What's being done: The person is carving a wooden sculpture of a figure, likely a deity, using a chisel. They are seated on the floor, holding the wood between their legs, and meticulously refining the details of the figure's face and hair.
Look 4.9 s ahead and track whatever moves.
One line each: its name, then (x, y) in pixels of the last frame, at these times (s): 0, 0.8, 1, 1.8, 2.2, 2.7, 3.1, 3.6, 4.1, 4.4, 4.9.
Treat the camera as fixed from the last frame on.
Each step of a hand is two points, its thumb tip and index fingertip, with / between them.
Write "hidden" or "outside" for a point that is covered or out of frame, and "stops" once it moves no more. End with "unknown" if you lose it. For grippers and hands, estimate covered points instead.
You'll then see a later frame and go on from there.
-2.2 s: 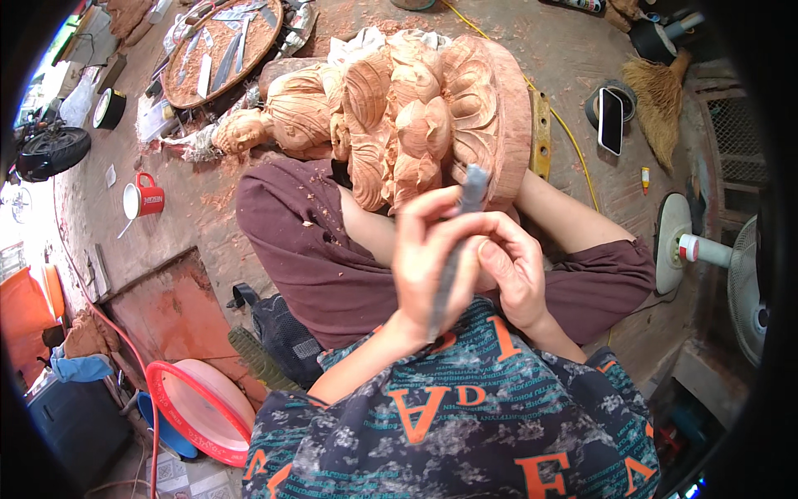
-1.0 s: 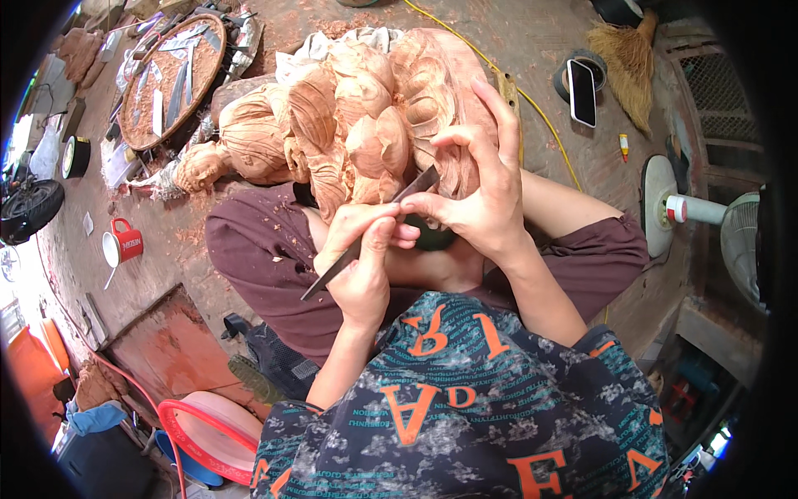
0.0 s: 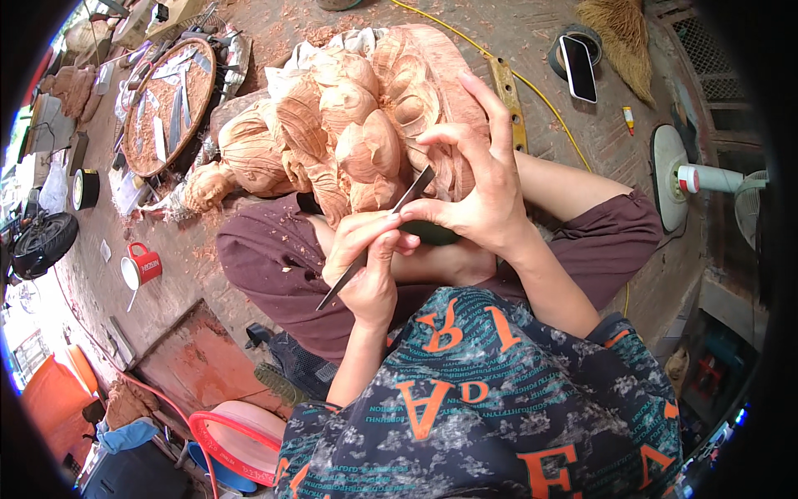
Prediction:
flat dark chisel with pointed tang: (375, 238) (371, 242) (355, 245) (361, 228) (354, 241) (335, 165) (322, 175) (298, 166) (368, 248) (362, 248) (358, 234)
left hand: (389, 232)/(391, 216) (387, 237)/(389, 227) (377, 226)/(378, 212) (388, 206)/(391, 189) (379, 214)/(380, 202) (396, 158)/(396, 153) (389, 158)/(389, 158) (366, 151)/(367, 143) (392, 197)/(390, 171) (393, 187)/(392, 170) (392, 189)/(398, 168)
right hand: (402, 208)/(430, 139) (398, 202)/(428, 141) (416, 221)/(447, 155) (405, 247)/(394, 209) (402, 253)/(384, 220) (401, 244)/(390, 194) (401, 244)/(388, 193) (386, 254)/(381, 195) (396, 221)/(364, 214) (390, 216)/(362, 211) (393, 211)/(365, 208)

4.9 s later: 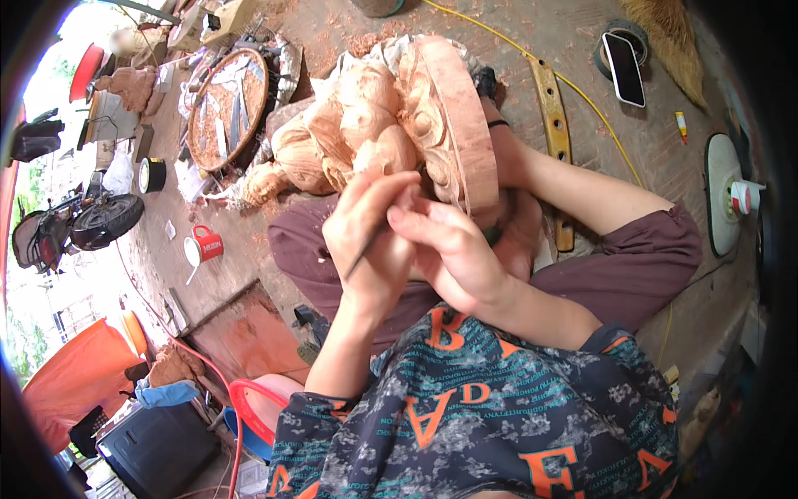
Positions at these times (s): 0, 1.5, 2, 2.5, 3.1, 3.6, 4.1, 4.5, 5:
flat dark chisel with pointed tang: (373, 238) (367, 171) (356, 201) (354, 213) (352, 200) (345, 228) (354, 250) (377, 250) (387, 259)
left hand: (408, 199)/(412, 181) (398, 171)/(406, 161) (393, 187)/(407, 172) (395, 192)/(409, 177) (391, 194)/(407, 178) (396, 196)/(399, 184) (396, 212)/(406, 191) (403, 216)/(406, 194) (415, 225)/(412, 201)
right hand: (399, 221)/(380, 216) (393, 174)/(371, 173) (390, 188)/(367, 188) (390, 194)/(365, 194) (386, 198)/(361, 195) (376, 210)/(353, 207) (379, 230)/(360, 222) (385, 223)/(368, 218) (394, 231)/(379, 218)

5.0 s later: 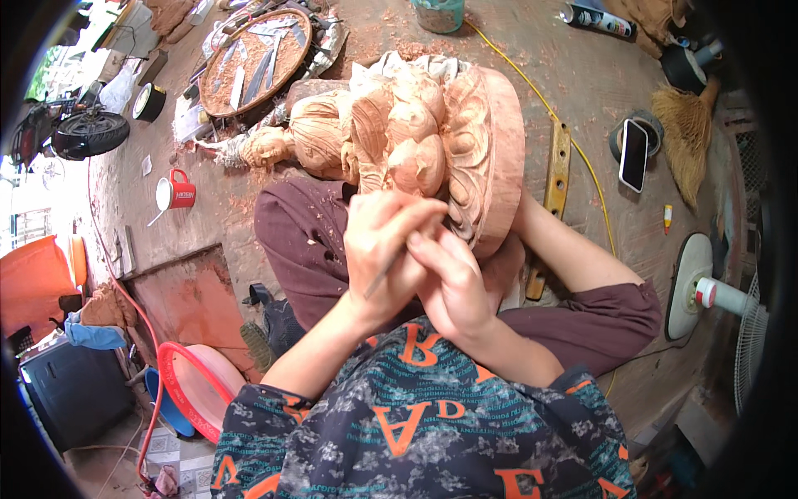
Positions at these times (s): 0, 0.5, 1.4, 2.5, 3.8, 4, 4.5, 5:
flat dark chisel with pointed tang: (395, 257) (403, 252) (403, 236) (419, 279) (407, 267) (403, 263) (411, 256) (418, 210)
left hand: (432, 233)/(439, 208) (434, 230)/(441, 207) (436, 199)/(439, 188) (447, 248)/(457, 218) (440, 235)/(441, 218) (440, 227)/(442, 209) (441, 226)/(445, 211) (448, 194)/(454, 181)
right hand: (412, 231)/(397, 215) (419, 239)/(402, 218) (425, 211)/(411, 197) (436, 244)/(414, 232) (414, 250)/(400, 245) (415, 239)/(402, 233) (421, 244)/(406, 235) (448, 199)/(426, 191)

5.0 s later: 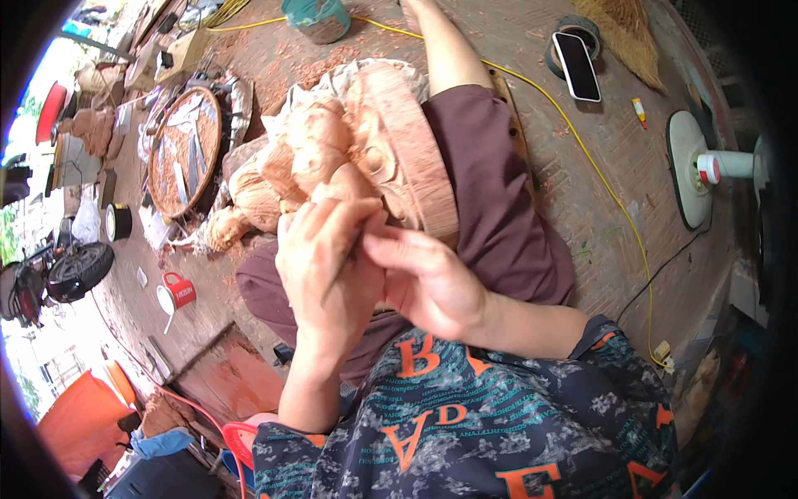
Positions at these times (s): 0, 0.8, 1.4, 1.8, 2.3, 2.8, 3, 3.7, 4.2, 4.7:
flat dark chisel with pointed tang: (349, 257) (331, 247) (347, 289) (360, 324) (374, 323) (377, 316) (381, 309) (383, 313) (319, 287) hidden
left hand: (376, 224)/(374, 210) (366, 232)/(369, 216) (373, 253)/(370, 231) (387, 273)/(384, 242) (402, 274)/(391, 246) (398, 263)/(389, 242) (396, 258)/(387, 240) (397, 258)/(389, 244) (339, 263)/(334, 251) (199, 132)/(203, 137)
right hand: (370, 236)/(348, 235) (364, 243)/(342, 247) (355, 269)/(344, 269) (372, 290)/(357, 282) (381, 291)/(364, 276) (384, 291)/(370, 273) (383, 286)/(369, 267) (388, 289)/(376, 273) (404, 292)/(402, 281) (391, 278)/(399, 275)

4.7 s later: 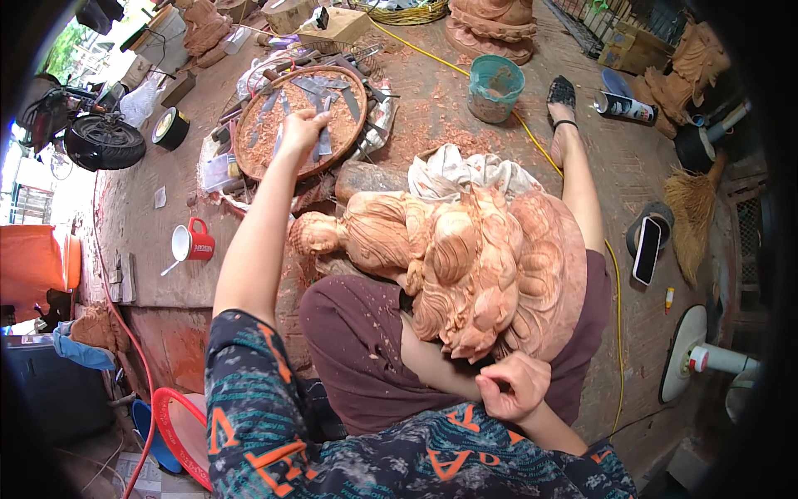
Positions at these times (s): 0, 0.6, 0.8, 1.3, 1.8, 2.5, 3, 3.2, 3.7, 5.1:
flat dark chisel with rounded end: hidden hidden hidden (347, 196) (466, 330) (510, 266) (527, 276) (531, 270) (529, 255) (526, 260)
left hand: (327, 114)/(326, 122) (320, 135)/(310, 133) (318, 133)/(310, 134) (348, 190)/(347, 164) (489, 317)/(500, 308) (526, 289)/(518, 276) (540, 297)/(535, 287) (540, 289)/(529, 290) (537, 286)/(515, 283) (536, 293)/(520, 287)
right hand: (478, 372)/(488, 373) (472, 377)/(483, 374) (471, 377)/(482, 374) (530, 369)/(539, 365) (541, 349)/(553, 344) (514, 292)/(484, 250) (517, 298)/(490, 266) (519, 293)/(497, 262) (521, 284)/(497, 254) (524, 285)/(500, 262)

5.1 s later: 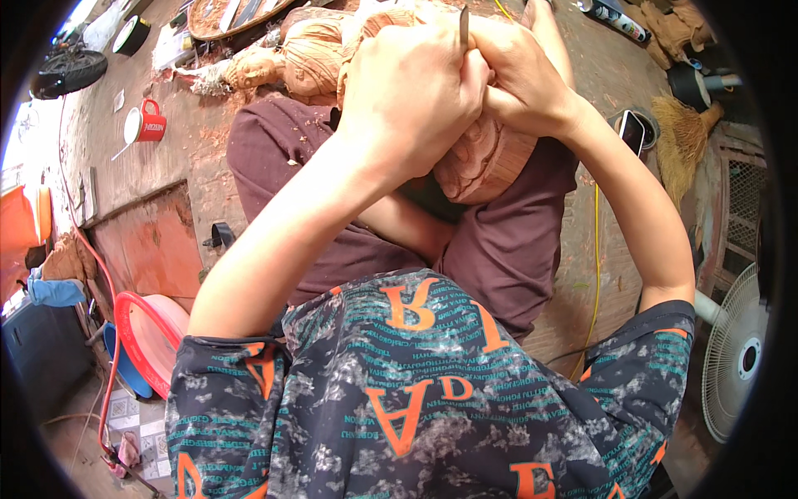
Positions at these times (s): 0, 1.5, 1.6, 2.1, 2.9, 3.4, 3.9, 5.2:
flat dark chisel with rounded end: (464, 31) (413, 103) (421, 118) (417, 119) (425, 141) (422, 144) (415, 126) (422, 154)
left hand: (476, 52)/(458, 56) (452, 104)/(460, 95) (465, 114)/(473, 104) (451, 103)/(451, 99) (466, 117)/(467, 109) (464, 113)/(467, 99) (454, 105)/(460, 82) (449, 144)/(469, 139)
right hand: (469, 74)/(437, 45) (458, 96)/(425, 80) (458, 94)/(423, 82) (448, 96)/(412, 91) (449, 115)/(418, 104) (462, 114)/(429, 99) (445, 114)/(419, 113) (469, 164)/(476, 126)

